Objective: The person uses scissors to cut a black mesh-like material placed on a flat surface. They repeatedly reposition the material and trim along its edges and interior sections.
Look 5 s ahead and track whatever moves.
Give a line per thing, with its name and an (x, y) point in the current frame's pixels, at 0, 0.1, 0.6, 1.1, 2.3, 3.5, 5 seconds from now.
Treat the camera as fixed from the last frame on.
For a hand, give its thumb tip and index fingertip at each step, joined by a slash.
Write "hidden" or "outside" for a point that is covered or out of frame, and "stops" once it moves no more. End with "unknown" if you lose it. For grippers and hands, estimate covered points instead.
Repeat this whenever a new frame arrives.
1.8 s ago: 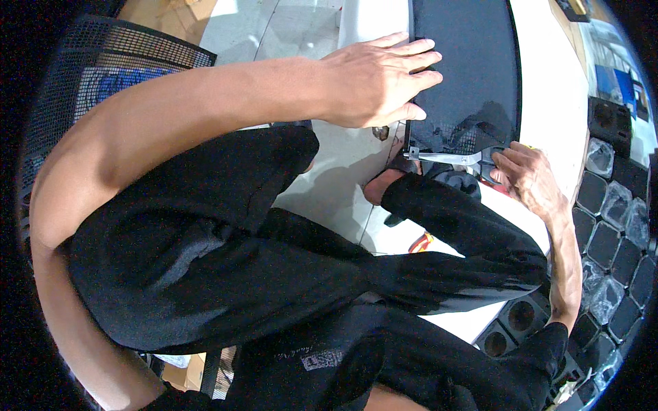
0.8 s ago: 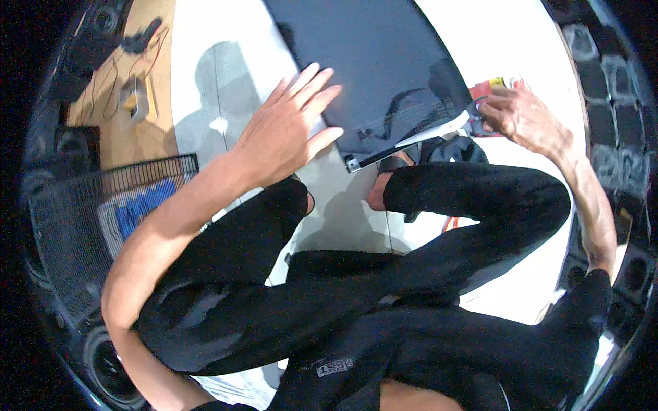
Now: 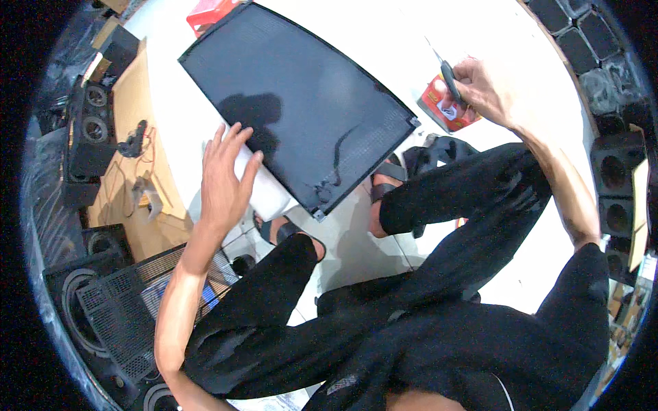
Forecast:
black-handled scissors: (446, 72) (438, 88) (421, 99) (405, 42) (473, 189) (467, 187) (462, 187)
black mesh speaker grille panel: (296, 103) (296, 103) (291, 97) (300, 126) (308, 121) (310, 129) (306, 130)
left hand: (256, 155)/(244, 132) (234, 129)/(222, 119) (219, 100)/(220, 119) (231, 180)/(234, 192) (393, 177)/(385, 174) stops
right hand: (439, 89)/(446, 93) (428, 100)/(440, 103) (421, 125)/(425, 120) (398, 65)/(406, 66) (500, 199)/(507, 191) (489, 196)/(503, 190) (487, 193)/(493, 180)

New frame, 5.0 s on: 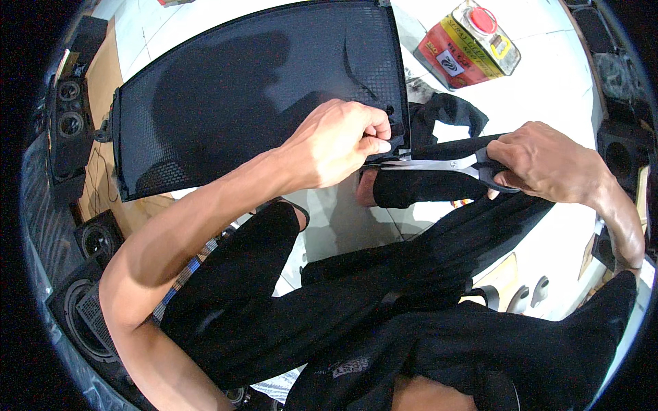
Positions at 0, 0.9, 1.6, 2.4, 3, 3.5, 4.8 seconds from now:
black-handled scissors: (468, 165) (466, 163) (450, 157) (442, 154) (440, 154) (442, 159) (437, 159)
left hand: (380, 148)/(372, 144) (380, 147)/(373, 143) (381, 146)/(374, 141) (381, 144)/(373, 139) (380, 151)/(368, 134) (364, 151)/(354, 133) (356, 153)/(345, 145)
right hand: (499, 179)/(507, 162) (492, 180)/(509, 168) (479, 170)/(489, 155) (471, 168)/(478, 151) (470, 172)/(478, 151) (475, 178)/(485, 159) (466, 174)/(478, 162)

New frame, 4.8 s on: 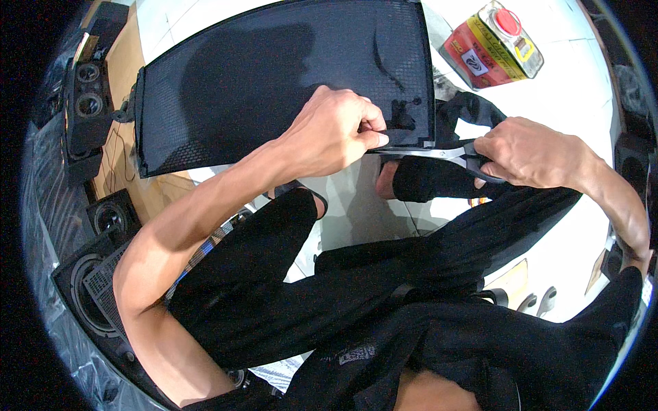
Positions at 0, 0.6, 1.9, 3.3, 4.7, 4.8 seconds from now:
black-handled scissors: (458, 154) (448, 147) (448, 147) (435, 145) (424, 141) (425, 142)
black mesh speaker grille panel: (290, 80) (286, 81) (286, 81) (278, 81) (268, 88) (264, 88)
left hand: (380, 142)/(369, 134) (379, 140)/(369, 134) (382, 137)/(373, 130) (384, 129)/(375, 121) (388, 118)/(379, 104) (385, 119)/(375, 102)
right hand: (485, 171)/(498, 160) (475, 165)/(485, 150) (473, 166)/(484, 149) (464, 168)/(472, 148) (454, 159)/(461, 142) (454, 159)/(461, 143)

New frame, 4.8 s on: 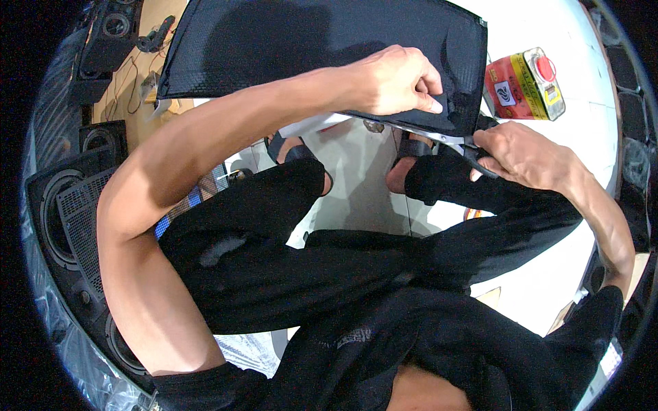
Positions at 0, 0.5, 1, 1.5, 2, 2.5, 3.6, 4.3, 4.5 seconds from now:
black-handled scissors: (458, 143) (453, 145) (449, 143) (448, 140) (440, 137) (437, 135) (420, 131) stops
left hand: (434, 110)/(426, 95) (378, 125)/(372, 112) (376, 111)/(373, 109) (378, 111)/(369, 106) (379, 103)/(373, 104) (382, 101)/(374, 102) (344, 110)/(337, 102) (343, 107)/(333, 105) (341, 104)/(331, 102)
right hand: (480, 164)/(488, 153) (477, 168)/(490, 159) (473, 170)/(484, 161) (471, 165)/(481, 153) (463, 159)/(472, 146) (460, 157)/(473, 147) (443, 152)/(454, 141) stops

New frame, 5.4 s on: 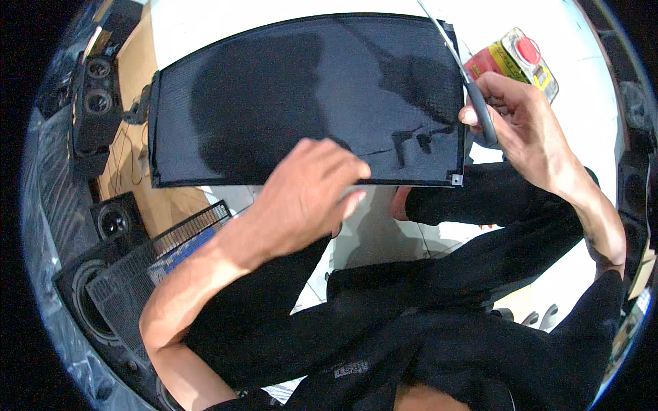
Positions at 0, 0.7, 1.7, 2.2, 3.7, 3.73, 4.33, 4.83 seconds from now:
black-handled scissors: (470, 86) (480, 74) (496, 61) (503, 58) (579, 36) (580, 34) hidden (572, 2)
black mesh speaker grille panel: (308, 103) (326, 104) (326, 105) (321, 101) (305, 91) stops
left hand: (356, 195)/(360, 172) (364, 199)/(382, 171) (410, 199)/(433, 170) (367, 200)/(388, 160) (384, 161)/(379, 139) (384, 156)/(376, 140) (249, 87)/(235, 83) (205, 72)/(183, 64)
right hand: (460, 116)/(478, 117) (470, 114)/(484, 108) (483, 95)/(502, 96) (494, 95)/(504, 90) (569, 3)/(565, 43) outside/(564, 38) unknown

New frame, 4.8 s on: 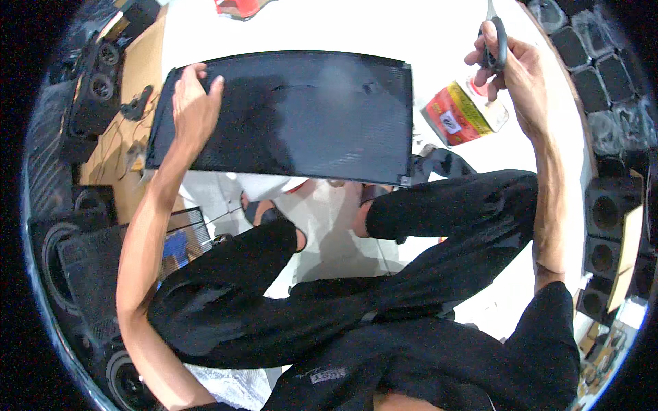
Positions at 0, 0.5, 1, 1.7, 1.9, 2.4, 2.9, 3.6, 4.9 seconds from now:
black-handled scissors: (495, 33) (434, 103) (435, 82) (411, 169) (408, 165) (403, 165) (393, 166) (393, 166) (385, 159)
black mesh speaker grille panel: (288, 113) (281, 119) (277, 120) (275, 125) (279, 126) (277, 128) (275, 128) (276, 127) (266, 127)
left hand: (216, 80)/(200, 69) (159, 130)/(157, 134) (181, 150)/(175, 144) (304, 176)/(303, 176) (303, 175)/(303, 178) (305, 171)/(305, 174) (307, 172)/(305, 175) (316, 170)/(314, 168) (320, 159)/(316, 157)
right hand: (481, 30)/(469, 52) (414, 103)/(420, 114) (423, 88)/(440, 98) (440, 170)/(445, 163) (436, 165)/(443, 155) (432, 161)/(427, 155) (421, 166)/(411, 162) (421, 165)/(414, 161) (413, 164)/(410, 151)

